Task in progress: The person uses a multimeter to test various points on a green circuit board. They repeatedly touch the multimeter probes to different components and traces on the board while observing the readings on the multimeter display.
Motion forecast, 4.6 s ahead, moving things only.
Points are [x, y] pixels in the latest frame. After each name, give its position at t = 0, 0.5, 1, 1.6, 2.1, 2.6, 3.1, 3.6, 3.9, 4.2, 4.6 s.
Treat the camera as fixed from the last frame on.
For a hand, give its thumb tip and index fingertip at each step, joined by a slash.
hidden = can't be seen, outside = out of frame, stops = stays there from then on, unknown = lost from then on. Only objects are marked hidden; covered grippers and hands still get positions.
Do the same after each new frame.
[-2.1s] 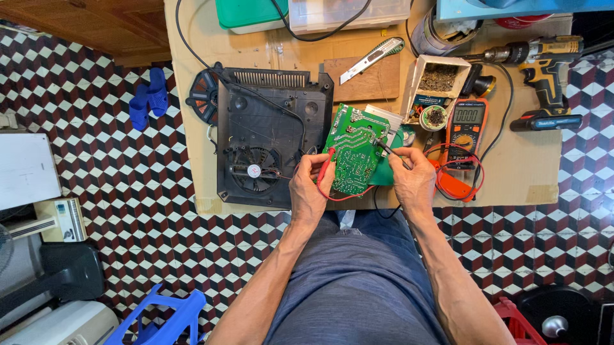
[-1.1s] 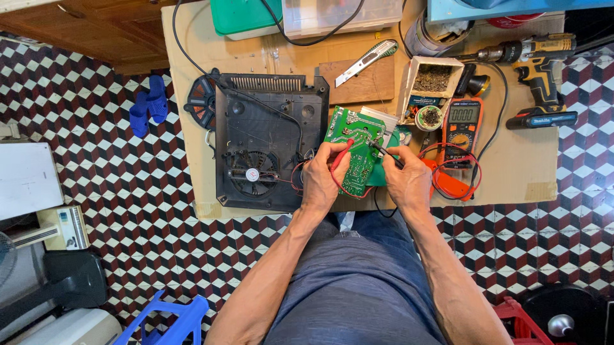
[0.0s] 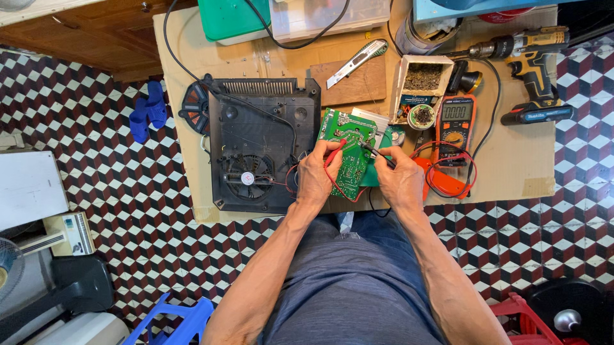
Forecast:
black multimeter probe: [380, 155] [381, 155] [382, 156] [381, 154] [381, 154] [384, 157] [390, 163] [388, 164] [383, 161] [379, 161] [378, 160]
right hand: [378, 157]/[379, 152] [379, 158]/[381, 153] [380, 158]/[382, 153] [379, 156]/[383, 152] [379, 156]/[381, 153] [381, 157]/[384, 154] [389, 165]/[390, 162] [385, 167]/[386, 163] [380, 164]/[381, 159] [378, 162]/[379, 159] [375, 161]/[376, 159]

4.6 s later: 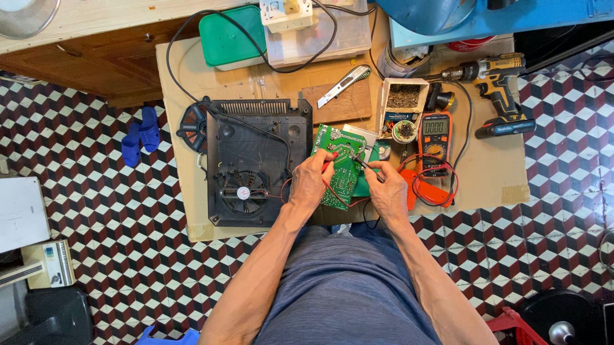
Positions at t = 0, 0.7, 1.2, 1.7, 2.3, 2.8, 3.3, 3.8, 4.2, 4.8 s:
red multimeter probe: [328, 161] [328, 160] [329, 160] [328, 162] [328, 163] [331, 162] [331, 162] [323, 164] [310, 183] [313, 186]
left hand: [332, 164]/[329, 157] [332, 163]/[331, 154] [332, 164]/[331, 155] [332, 164]/[329, 156] [333, 164]/[331, 157] [334, 163]/[332, 157] [335, 163]/[333, 156] [327, 165]/[325, 158] [315, 183]/[311, 175] [319, 185]/[315, 178]

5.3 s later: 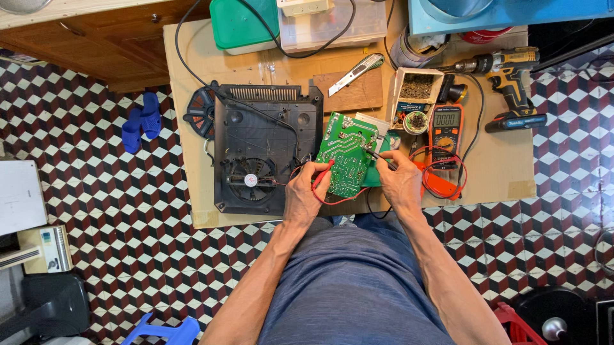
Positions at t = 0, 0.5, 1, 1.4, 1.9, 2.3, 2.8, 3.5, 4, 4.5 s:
red multimeter probe: [322, 174] [323, 173] [321, 171] [311, 170] [313, 167] [317, 165] [334, 154] [336, 153] stops
left hand: [329, 174]/[324, 166] [330, 172]/[326, 165] [328, 172]/[323, 163] [317, 169]/[312, 163] [319, 165]/[313, 159] [323, 163]/[317, 158] [339, 154]/[336, 146] [341, 153]/[338, 146] [342, 153]/[338, 146] [348, 156]/[342, 149]

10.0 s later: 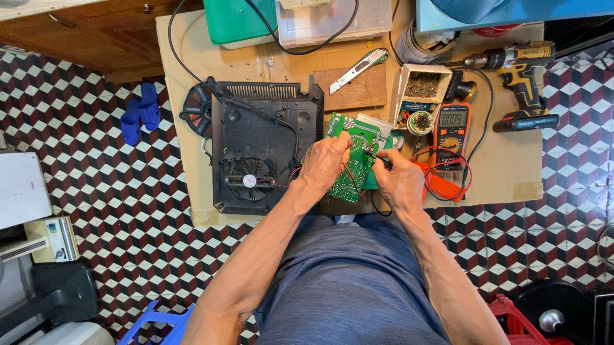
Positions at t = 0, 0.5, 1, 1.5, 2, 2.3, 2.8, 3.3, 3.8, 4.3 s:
black multimeter probe: [381, 158] [383, 155] [383, 155] [382, 156] [383, 145] [395, 159] [384, 151] [383, 153] [378, 154] [377, 153]
right hand: [378, 161]/[379, 154] [380, 156]/[381, 151] [380, 158]/[381, 152] [379, 158]/[380, 152] [398, 147]/[383, 141] [398, 167]/[395, 154] [384, 154]/[383, 147] [382, 156]/[382, 149] [376, 156]/[378, 150] [374, 156]/[376, 151]

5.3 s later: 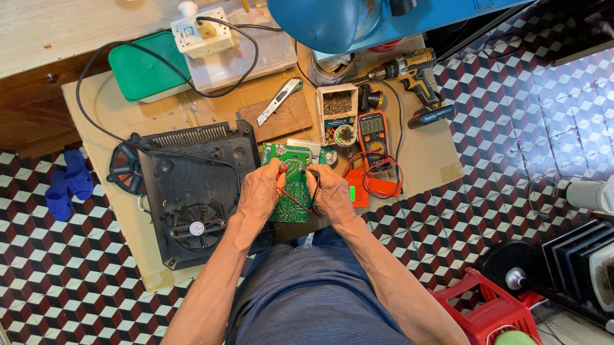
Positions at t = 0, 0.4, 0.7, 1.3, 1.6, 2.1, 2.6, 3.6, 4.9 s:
red multimeter probe: [281, 172] [281, 172] [281, 171] [285, 169] [284, 171] [317, 233] [320, 250] [475, 197] [339, 176]
black multimeter probe: [311, 172] [311, 172] [311, 172] [315, 171] [314, 172] [321, 203] [308, 221] [273, 219] [280, 179]
left hand: [283, 174]/[280, 168] [283, 175]/[280, 169] [283, 174]/[280, 169] [284, 171]/[282, 167] [284, 173]/[281, 168] [326, 231]/[328, 220] [308, 218]/[323, 226] [278, 224]/[282, 206] [289, 176]/[287, 169]
right hand: [308, 175]/[309, 168] [307, 176]/[310, 169] [309, 176]/[310, 169] [314, 173]/[314, 168] [313, 175]/[314, 169] [324, 214]/[320, 198] [324, 243]/[318, 222] [462, 188]/[465, 183] [334, 177]/[334, 170]

